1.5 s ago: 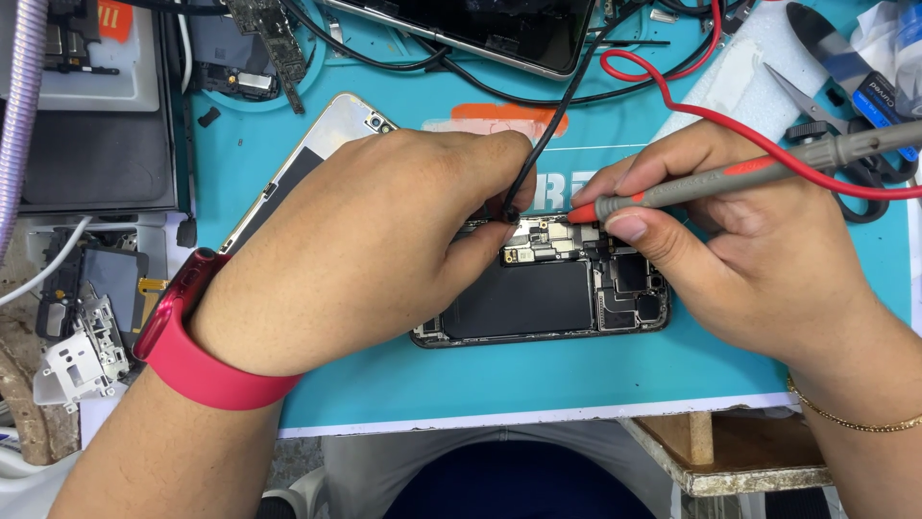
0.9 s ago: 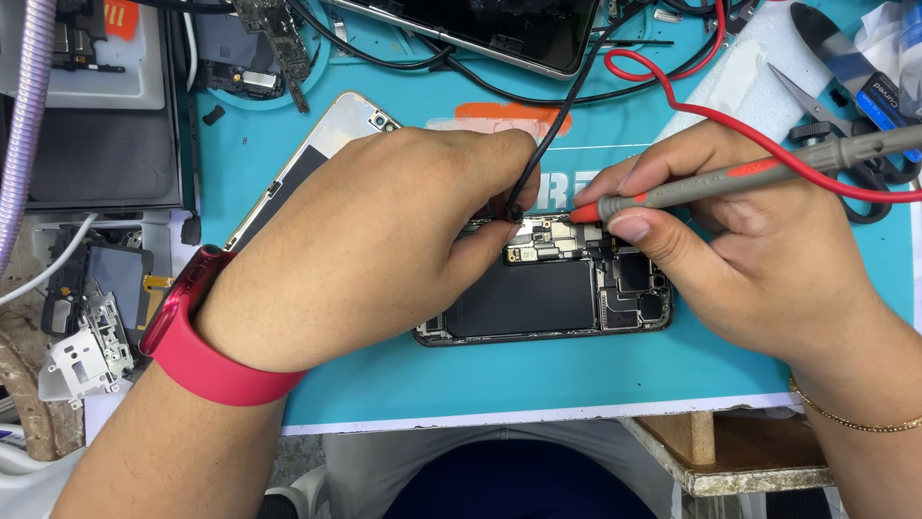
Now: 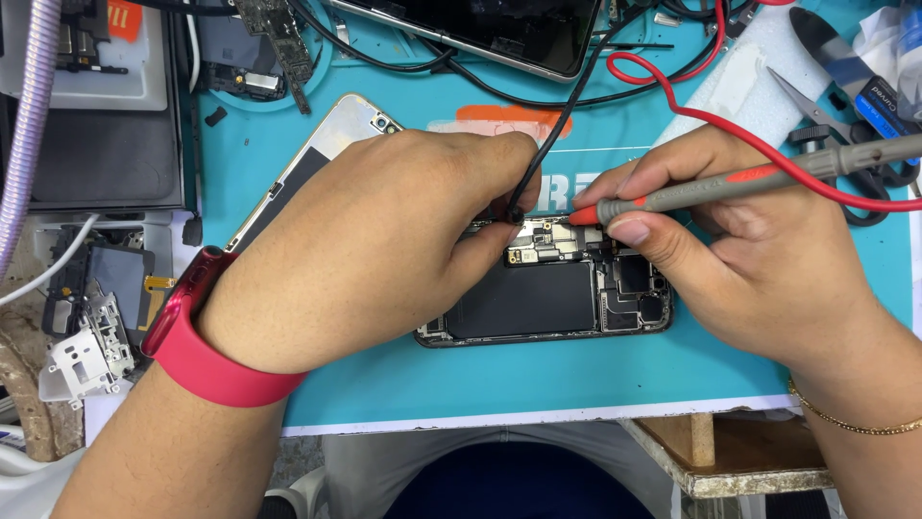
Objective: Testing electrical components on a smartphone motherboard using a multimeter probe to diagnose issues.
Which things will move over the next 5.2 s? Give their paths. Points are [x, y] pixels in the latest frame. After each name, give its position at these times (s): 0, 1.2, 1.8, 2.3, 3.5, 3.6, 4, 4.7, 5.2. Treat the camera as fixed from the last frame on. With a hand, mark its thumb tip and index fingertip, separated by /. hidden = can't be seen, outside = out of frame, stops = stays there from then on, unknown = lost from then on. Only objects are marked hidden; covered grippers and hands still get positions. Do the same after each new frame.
grey and red multimeter probe: [746, 180] [744, 183] [785, 135] [775, 145] [758, 152] stops
right hand: [615, 218]/[628, 196] [614, 222]/[627, 200] [667, 166]/[693, 159] [646, 178]/[667, 185] [647, 185]/[672, 182] [646, 183]/[673, 180] [646, 180]/[674, 177] [644, 179]/[668, 185] [638, 190]/[657, 190]

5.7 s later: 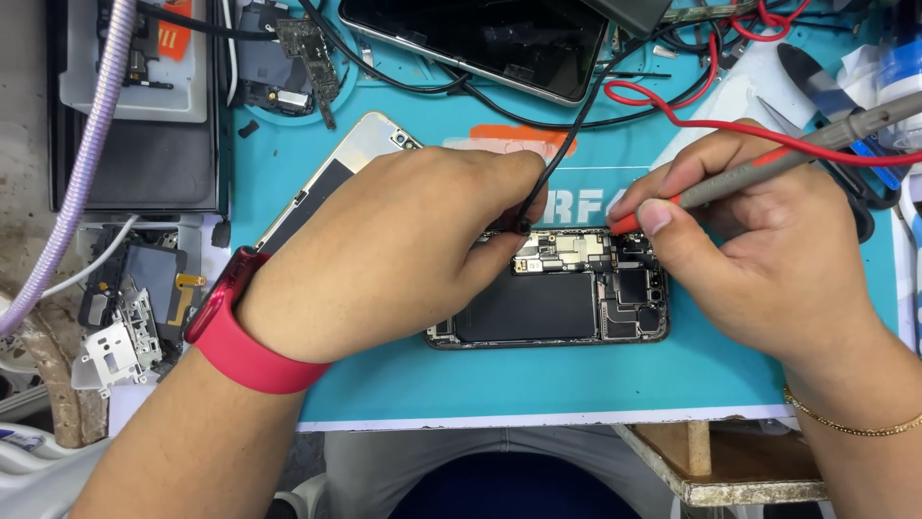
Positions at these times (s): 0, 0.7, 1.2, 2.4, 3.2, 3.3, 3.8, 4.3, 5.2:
grey and red multimeter probe: [751, 169] [751, 168] [756, 166] [750, 160] [765, 161] [763, 167] [780, 176] [766, 171] [757, 170]
black multimeter probe: [520, 223] [519, 223] [520, 223] [564, 194] [560, 215] [562, 216] [560, 219] [556, 218] [553, 222]
left hand: [505, 237]/[505, 230] [502, 237]/[505, 229] [502, 237]/[502, 230] [557, 210]/[555, 209] [538, 229]/[551, 229] [537, 231]/[553, 231] [530, 233]/[548, 232] stops
right hand: [640, 196]/[663, 202] [638, 202]/[658, 202] [644, 199]/[664, 199] [637, 201]/[654, 202] [653, 195]/[671, 195] [657, 190]/[676, 187] [659, 194]/[707, 199] [648, 206]/[674, 211] [643, 206]/[672, 211]

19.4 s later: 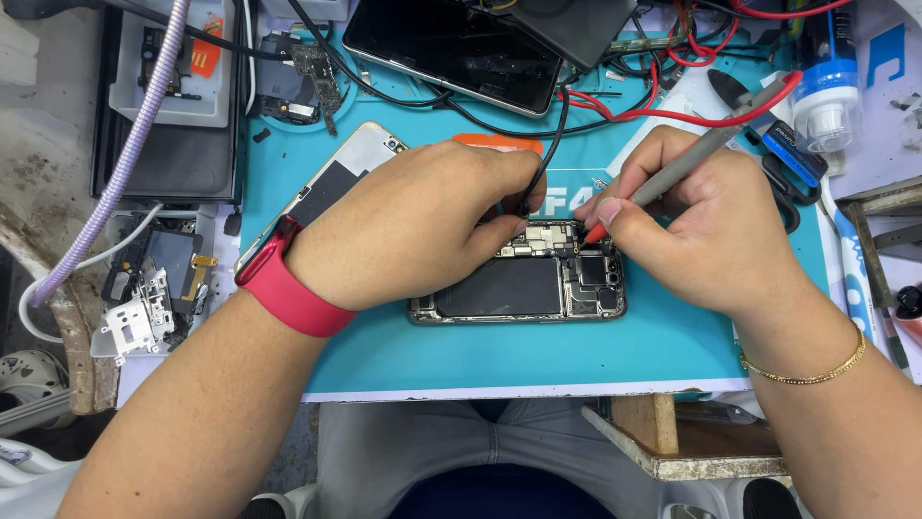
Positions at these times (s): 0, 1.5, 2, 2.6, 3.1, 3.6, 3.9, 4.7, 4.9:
grey and red multimeter probe: [686, 160] [697, 153] stops
right hand: [601, 203]/[618, 213] [599, 183]/[619, 206] [599, 184]/[620, 205] [600, 180]/[629, 198] [597, 181]/[627, 201] [602, 174]/[629, 198] [601, 173]/[630, 181] [599, 174]/[627, 184] [596, 177]/[623, 187]

